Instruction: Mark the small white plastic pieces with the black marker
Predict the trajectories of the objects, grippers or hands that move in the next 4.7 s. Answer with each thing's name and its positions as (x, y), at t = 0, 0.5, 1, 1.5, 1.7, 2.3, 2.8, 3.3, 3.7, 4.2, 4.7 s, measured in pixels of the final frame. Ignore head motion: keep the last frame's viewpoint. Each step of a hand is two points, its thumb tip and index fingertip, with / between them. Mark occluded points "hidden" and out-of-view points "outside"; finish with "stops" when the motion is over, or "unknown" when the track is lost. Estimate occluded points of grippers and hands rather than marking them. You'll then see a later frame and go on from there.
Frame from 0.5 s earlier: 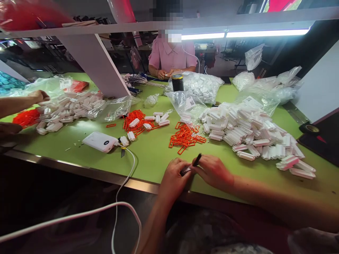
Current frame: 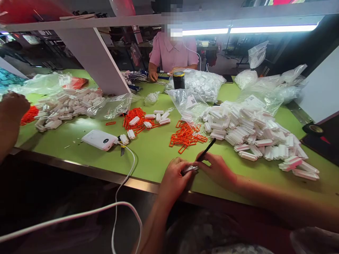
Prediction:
black marker: (207, 150) (206, 147) (206, 149) (204, 149) (207, 146) (206, 150) (206, 152) (197, 159) (214, 145) (218, 146) (214, 145)
small white plastic piece: (191, 169) (192, 168) (191, 169) (191, 168) (192, 167) (191, 169) (192, 169) (189, 168) (192, 167) (191, 168) (190, 160)
left hand: (193, 170)/(194, 168) (194, 170)/(194, 166) (194, 171)/(194, 166) (193, 170)/(194, 167) (194, 170)/(194, 166) (194, 171)/(195, 166) (193, 170)/(194, 168) (193, 171)/(194, 167) (199, 173)/(195, 163) (197, 176)/(194, 161) (188, 165)/(188, 161)
right hand: (194, 161)/(195, 163) (193, 161)/(195, 162) (193, 160)/(195, 163) (192, 162)/(194, 164) (193, 159)/(195, 160) (192, 161)/(193, 163) (191, 161)/(193, 163) (191, 166)/(191, 168) (201, 154)/(199, 155) (203, 152)/(199, 154) (201, 147)/(199, 149)

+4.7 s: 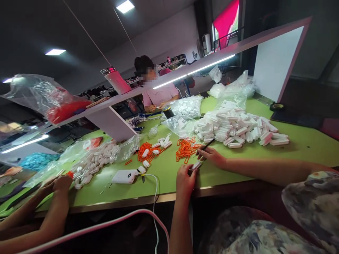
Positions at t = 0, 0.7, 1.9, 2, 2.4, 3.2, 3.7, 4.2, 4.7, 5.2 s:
black marker: (206, 146) (202, 149) (201, 149) (201, 149) (202, 150) stops
right hand: (196, 150)/(198, 154) (195, 157)/(197, 160) (193, 156)/(197, 161) (193, 157)/(197, 161) (193, 158)/(197, 161) (193, 158)/(196, 161) (193, 162)/(195, 163) (193, 158)/(195, 161) stops

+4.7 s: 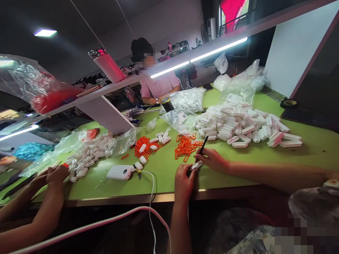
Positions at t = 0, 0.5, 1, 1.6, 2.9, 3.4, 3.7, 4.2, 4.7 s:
black marker: (202, 148) (201, 150) (202, 150) (202, 149) (200, 150) (201, 149) (200, 151) (201, 149) (197, 158)
right hand: (194, 156)/(196, 160) (193, 158)/(196, 161) (192, 158)/(195, 161) (193, 157)/(196, 160) (191, 159)/(195, 162) (192, 157)/(195, 161) (192, 160)/(195, 163) (193, 156)/(196, 160) (191, 163)/(194, 166)

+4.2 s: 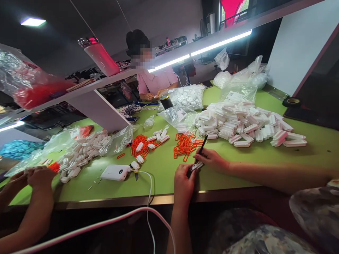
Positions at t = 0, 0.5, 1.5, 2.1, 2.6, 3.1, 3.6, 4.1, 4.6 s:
black marker: (202, 147) (198, 157) (202, 150) (205, 147) (203, 149) (203, 149) (204, 150) (204, 150) (200, 157)
right hand: (193, 156)/(196, 159) (191, 162)/(195, 165) (194, 161)/(196, 163) (195, 155)/(198, 159) (193, 158)/(196, 161) (193, 158)/(197, 162) (194, 157)/(197, 161) (194, 159)/(197, 162) (192, 164)/(195, 166)

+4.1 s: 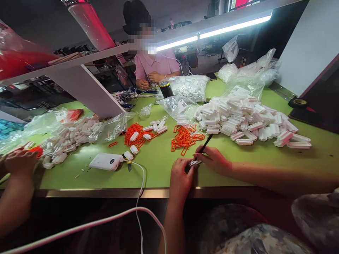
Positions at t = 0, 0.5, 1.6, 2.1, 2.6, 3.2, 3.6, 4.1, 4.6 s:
black marker: (204, 145) (199, 152) (204, 146) (204, 148) (203, 150) (204, 146) (202, 150) (204, 148) (201, 151)

